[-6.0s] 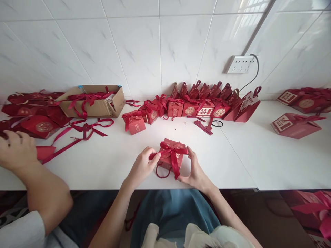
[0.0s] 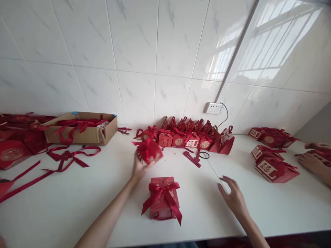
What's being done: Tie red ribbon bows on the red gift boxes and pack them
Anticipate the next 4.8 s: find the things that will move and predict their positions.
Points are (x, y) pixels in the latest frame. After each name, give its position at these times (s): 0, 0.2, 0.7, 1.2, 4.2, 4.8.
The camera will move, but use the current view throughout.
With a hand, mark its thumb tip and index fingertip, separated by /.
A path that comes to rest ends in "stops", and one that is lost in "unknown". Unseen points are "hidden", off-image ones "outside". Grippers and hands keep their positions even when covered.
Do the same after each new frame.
small red gift box with ribbon bow: (149, 151) (174, 166) (196, 184) (246, 171) (238, 153) (238, 153)
red gift box with couple picture: hidden hidden hidden hidden (170, 150) (172, 165)
left hand: (153, 159)/(141, 145) (167, 174)/(169, 159) (164, 169)/(168, 169) (163, 169)/(166, 170) (181, 189)/(184, 192) (176, 191)/(176, 194)
right hand: (217, 182)/(217, 178) (178, 178)/(183, 153) (193, 199)/(210, 177) (235, 172)/(263, 169) unknown

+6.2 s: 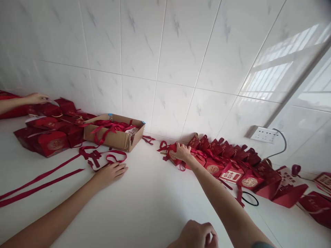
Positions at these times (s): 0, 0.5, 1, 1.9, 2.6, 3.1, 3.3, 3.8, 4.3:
red gift box with round gold emblem and ribbon: (175, 155) (193, 198) (212, 200) (208, 210) (205, 205) (199, 201) (201, 205) (212, 236) (218, 233)
bunch of red and gold handle strips: hidden (160, 188) (166, 181) (176, 160) (169, 153) stops
left hand: (129, 174)/(129, 179) outside (169, 187)/(160, 174) (173, 163)/(173, 163) (183, 175)/(182, 173) (190, 186)/(192, 182) (199, 195)/(194, 183) (221, 229)/(221, 214) (224, 226)/(225, 235)
right hand: (170, 151)/(176, 145) (196, 206)/(192, 178) (220, 211)/(229, 194) (222, 229)/(222, 202) (220, 226)/(226, 200) (236, 202)/(225, 206) (226, 204)/(226, 214) (231, 208)/(231, 215) (237, 203)/(240, 213)

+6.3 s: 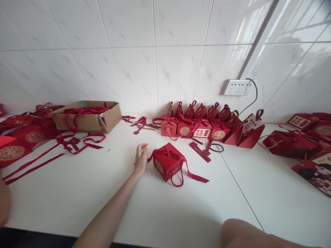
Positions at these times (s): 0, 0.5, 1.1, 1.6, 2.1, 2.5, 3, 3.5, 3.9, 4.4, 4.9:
red gift box with round gold emblem and ribbon: (168, 162) (168, 162) (168, 166) (170, 167) (168, 165) (168, 165) (167, 165) (164, 171) (161, 172) (159, 174) (156, 172)
left hand: (146, 147)/(146, 146) (149, 148)/(150, 147) (155, 155)/(156, 158) (166, 163)/(165, 162) (159, 159)/(162, 160) (159, 157)/(162, 159) (160, 158)/(161, 158) (159, 160)/(157, 163) (136, 145)/(142, 148) (146, 127)/(149, 125) (147, 121)/(149, 125)

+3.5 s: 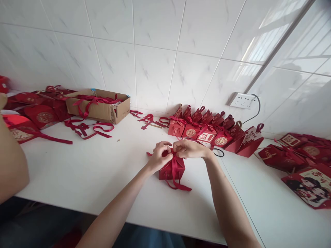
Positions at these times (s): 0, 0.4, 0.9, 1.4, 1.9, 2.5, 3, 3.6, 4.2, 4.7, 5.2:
left hand: (170, 155)/(169, 157) (153, 137)/(157, 141) (175, 121)/(177, 120) (177, 116)/(176, 120) (188, 116)/(188, 126) (198, 136)/(195, 144) (201, 132)/(202, 144) (187, 117)/(192, 120) (189, 128)/(194, 131) (186, 126)/(190, 129) (186, 129)/(195, 129)
right hand: (179, 156)/(179, 156) (198, 149)/(201, 151) (204, 125)/(201, 129) (203, 121)/(198, 126) (208, 119)/(206, 124) (198, 126)/(199, 129) (200, 124)/(199, 130) (196, 141)/(192, 144) (187, 137)/(180, 130) (192, 131)/(186, 118) (200, 125)/(195, 115)

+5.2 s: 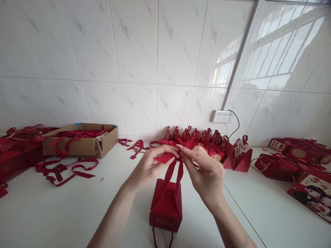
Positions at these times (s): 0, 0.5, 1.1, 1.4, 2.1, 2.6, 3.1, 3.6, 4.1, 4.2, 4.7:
red gift box with round gold emblem and ribbon: (166, 205) (177, 214) (183, 246) (184, 245) (184, 239) outside outside outside outside stops
left hand: (172, 159)/(181, 158) (184, 163)/(189, 168) (181, 171)/(184, 172) (167, 171)/(167, 172) (148, 180)/(147, 180) (175, 242)/(170, 241) outside outside outside outside outside
right hand: (184, 154)/(176, 145) (194, 150)/(191, 140) (230, 183)/(237, 167) (272, 244)/(288, 222) unknown

